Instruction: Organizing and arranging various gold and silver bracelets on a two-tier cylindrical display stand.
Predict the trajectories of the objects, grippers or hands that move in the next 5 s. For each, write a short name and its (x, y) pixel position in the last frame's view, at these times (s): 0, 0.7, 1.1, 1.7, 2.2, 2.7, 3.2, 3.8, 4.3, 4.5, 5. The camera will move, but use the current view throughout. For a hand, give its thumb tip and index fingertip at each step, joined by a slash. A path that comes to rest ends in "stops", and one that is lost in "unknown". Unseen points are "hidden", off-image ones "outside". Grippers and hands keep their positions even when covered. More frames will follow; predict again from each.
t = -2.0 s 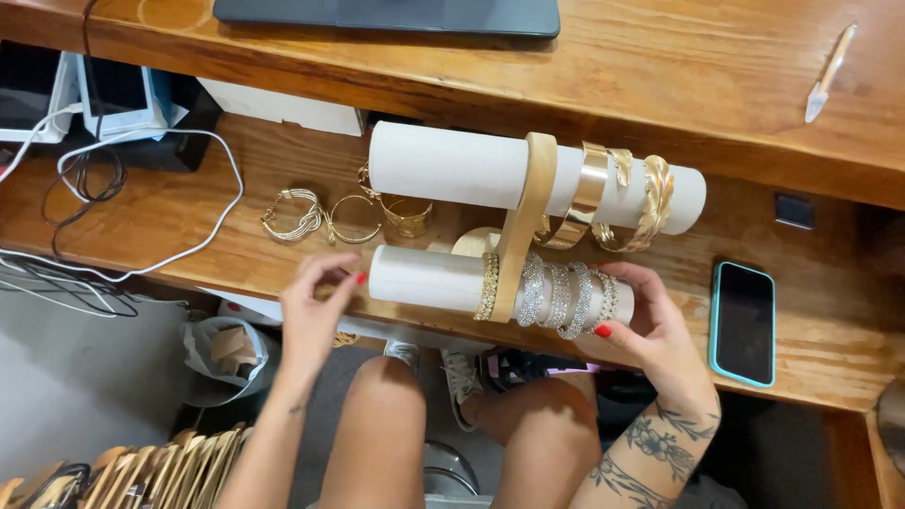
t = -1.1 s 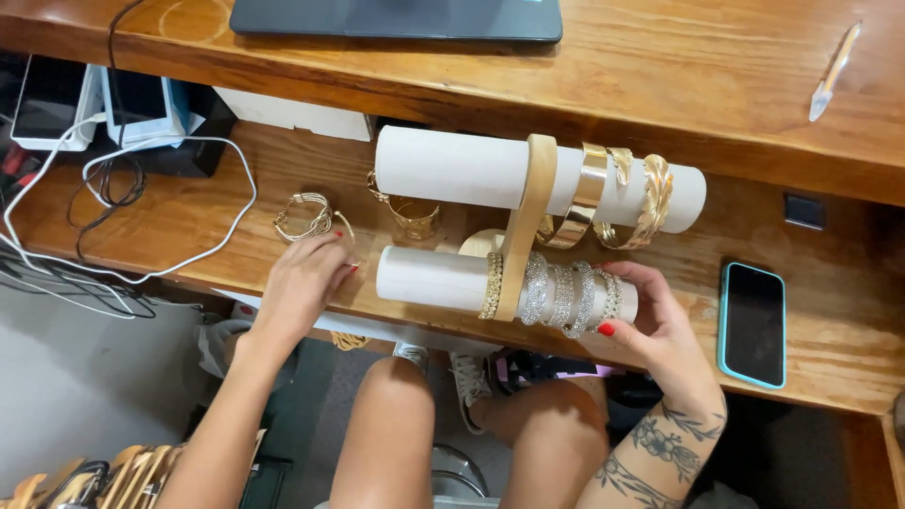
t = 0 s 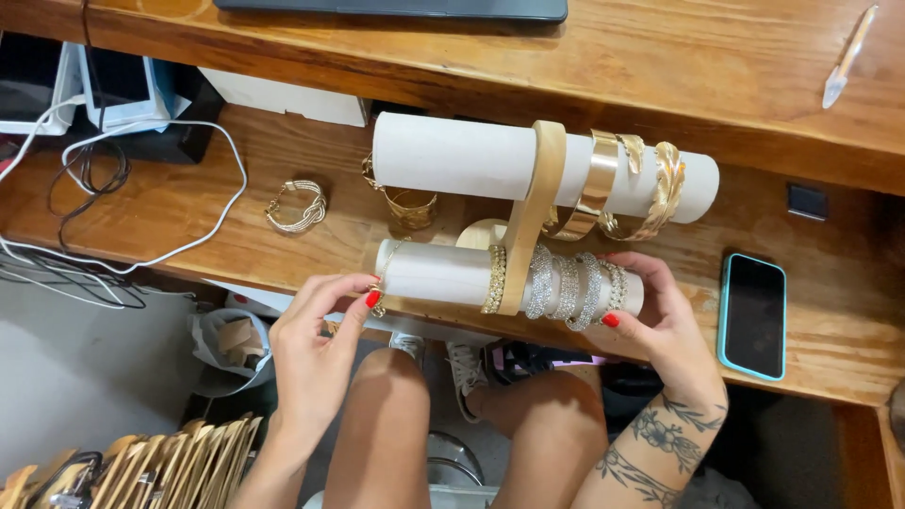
thin gold knot bangle: (382, 279) (447, 283) (453, 285) (444, 282) (437, 279) stops
multi-strand gold knot bracelet: (296, 206) (296, 206) (296, 206) (296, 206) (296, 206) (295, 209) (363, 263) (383, 269) (400, 272) stops
left hand: (369, 296)/(378, 286) (442, 285)/(450, 278) (470, 322)/(463, 246) (469, 311)/(482, 255) (303, 212)/(295, 189) (309, 229)/(306, 222) (359, 280)/(358, 258) (384, 296)/(347, 258) (411, 297)/(401, 242) (365, 269)/(358, 224) (402, 222)/(403, 207)

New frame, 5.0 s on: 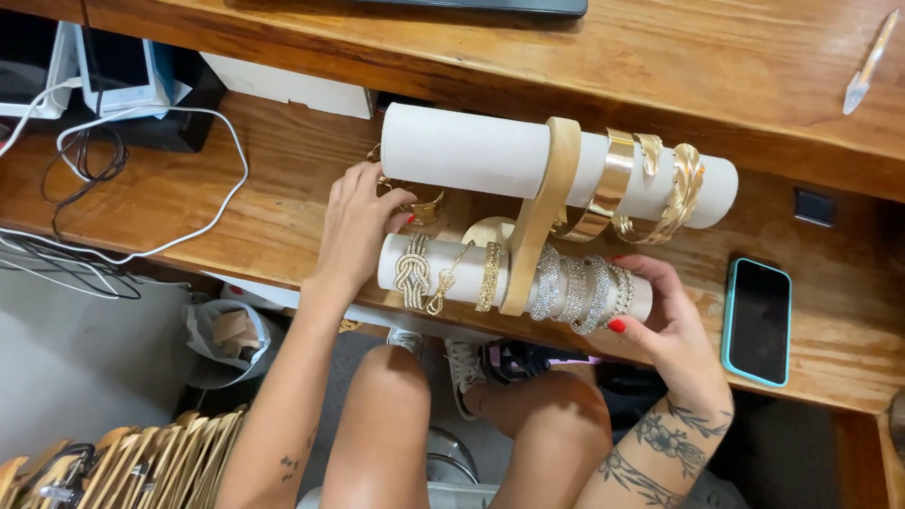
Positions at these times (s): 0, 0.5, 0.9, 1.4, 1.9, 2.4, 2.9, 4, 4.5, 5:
wide hammered gold cuff: (419, 205) (307, 147) (332, 139) (421, 141) (477, 151) (500, 158) (488, 154) stops
gold chain-link bracelet: (376, 156) (376, 156) (376, 156) (376, 156) (376, 156) (376, 156) (376, 156) (372, 127) (391, 130) (409, 144)
left hand: (408, 217)/(409, 203) (294, 166)/(287, 181) (302, 154)/(306, 168) (397, 142)/(374, 106) (452, 163)/(438, 123) (479, 165)/(470, 108) (369, 186)/(365, 167) (393, 137)/(365, 115) (418, 138)/(370, 83) (398, 167)/(393, 110)

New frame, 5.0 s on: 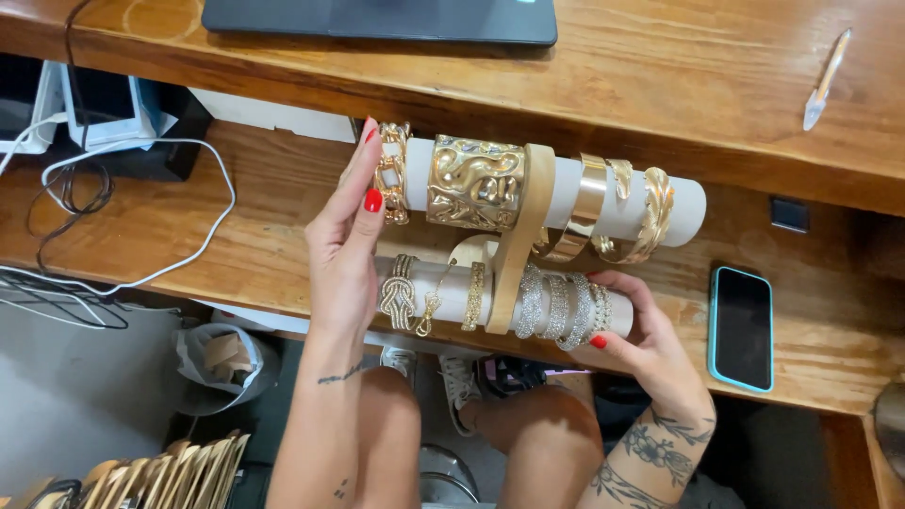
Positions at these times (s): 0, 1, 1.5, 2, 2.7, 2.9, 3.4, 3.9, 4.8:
pearl and rhinestone bracelet: (598, 310) (598, 310) (598, 310) (597, 308) (656, 283) (624, 287) (632, 304) stops
gold leaf wrap bangle: (652, 215) (652, 215) (652, 215) (652, 215) (652, 215) (652, 215) (652, 215) (670, 207) (626, 253)
left hand: (381, 197)/(375, 141) (277, 201)/(327, 147) (316, 266)/(371, 244) (346, 274)/(389, 255) (350, 275)/(388, 257) (351, 274)/(388, 257) (359, 277)/(386, 254) (346, 274)/(384, 258) (347, 276)/(384, 260)
right hand: (593, 332)/(596, 277) (587, 334)/(589, 277) (580, 332)/(593, 272) (575, 336)/(595, 271) (632, 289)/(668, 255) (619, 336)/(623, 264) (690, 270)/(688, 256) (631, 249)/(644, 252) (620, 272)/(621, 268)

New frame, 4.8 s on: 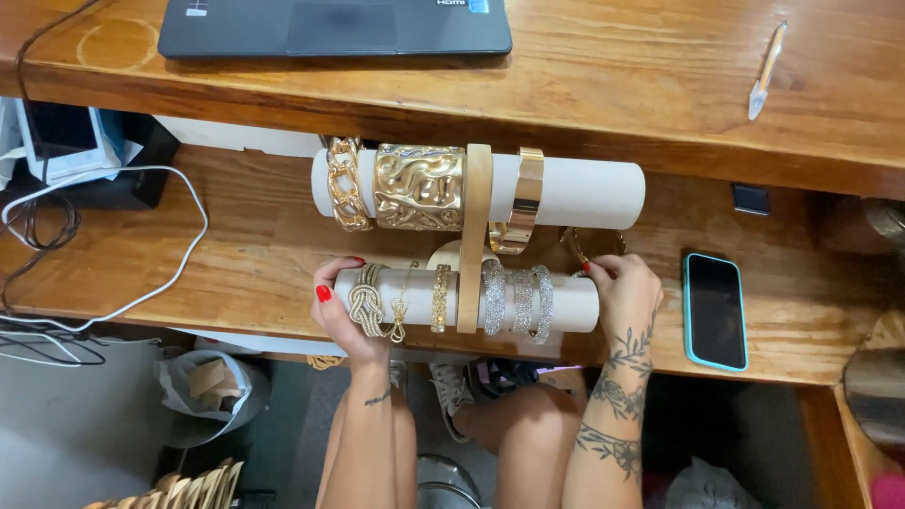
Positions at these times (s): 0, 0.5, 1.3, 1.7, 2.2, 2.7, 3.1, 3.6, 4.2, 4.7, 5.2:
multi-strand gold knot bracelet: (365, 301) (365, 301) (365, 301) (365, 301) (365, 301) (365, 301) (365, 301) (362, 302) (263, 246) (229, 248) (229, 248)
smooth gold band bangle: (526, 199) (526, 199) (636, 189) (667, 210) (609, 239) (592, 246) stops
left hand: (317, 287)/(355, 269) (317, 289)/(355, 271) (319, 292)/(358, 272) (333, 290)/(359, 267) (319, 289)/(358, 269) (320, 289)/(357, 269) (326, 304)/(363, 250) (381, 321)/(364, 266) (282, 247)/(252, 219) (298, 233)/(314, 204) (412, 342)/(426, 274)
right hand: (590, 264)/(591, 260) (583, 246)/(582, 237) (614, 237)/(628, 233) (654, 240)/(652, 240) (585, 259)/(583, 251) (612, 254)/(610, 237) (571, 302)/(562, 261) (575, 307)/(560, 278) stops

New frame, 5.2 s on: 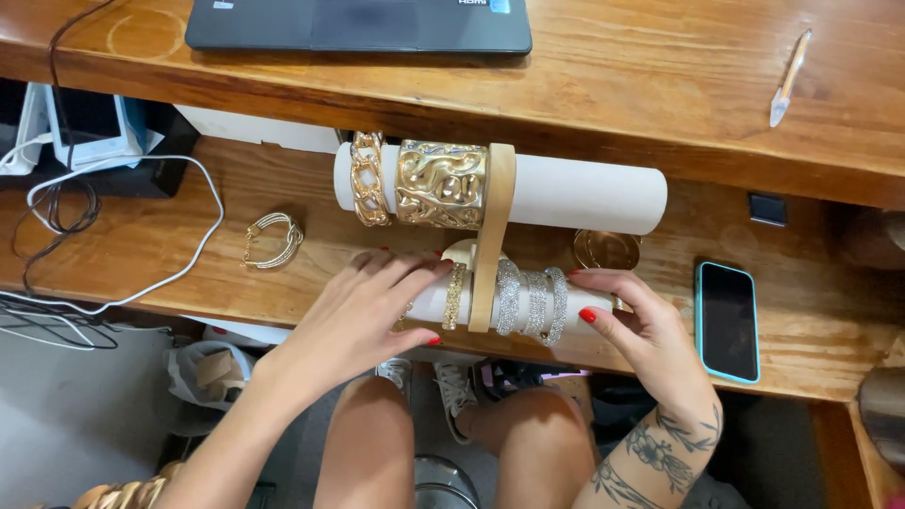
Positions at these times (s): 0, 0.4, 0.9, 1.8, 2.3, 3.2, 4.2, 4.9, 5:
thin gold knot bangle: (406, 310) (391, 321) (320, 292) (317, 244) stops
gold chain-link bracelet: (368, 178) (368, 178) (368, 178) (368, 178) (368, 178) (368, 178) (371, 201) (345, 192) (337, 199)
gold beaded bracelet: (454, 296) (454, 296) (454, 296) (454, 296) (454, 301) (324, 276) (334, 279) stops
left hand: (427, 338)/(444, 271) (408, 345)/(440, 268) (352, 321)/(353, 238) (323, 253)/(311, 227) (465, 335)/(466, 272) (339, 307)/(320, 248) (412, 233)/(410, 137) (371, 219)/(386, 141) (371, 224)/(379, 144)

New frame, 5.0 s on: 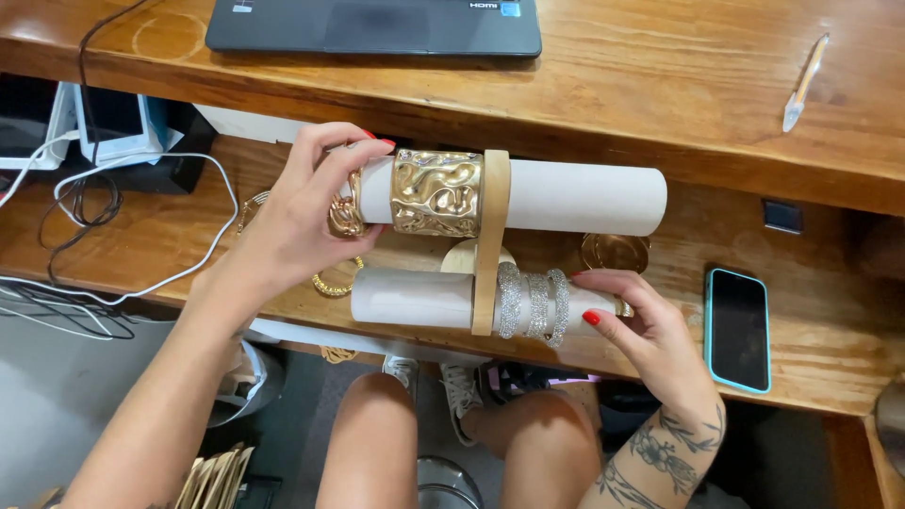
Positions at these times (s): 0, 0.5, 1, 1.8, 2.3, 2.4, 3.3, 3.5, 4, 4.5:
wide hammered gold cuff: (436, 192) (436, 192) (436, 192) (436, 192) (436, 192) (436, 192) (436, 192) (436, 192) (459, 191) (399, 188)
gold chain-link bracelet: (345, 198) (341, 178) (351, 184) (325, 169) (328, 184) (329, 186) (355, 215) stops
left hand: (378, 223)/(387, 144) (361, 219)/(398, 148) (370, 218)/(367, 143) (350, 217)/(365, 140) (362, 201)/(344, 160) (358, 199)/(341, 168) (375, 225)/(340, 190) (353, 201)/(329, 205) (474, 257)/(480, 160) (421, 217)/(422, 151)

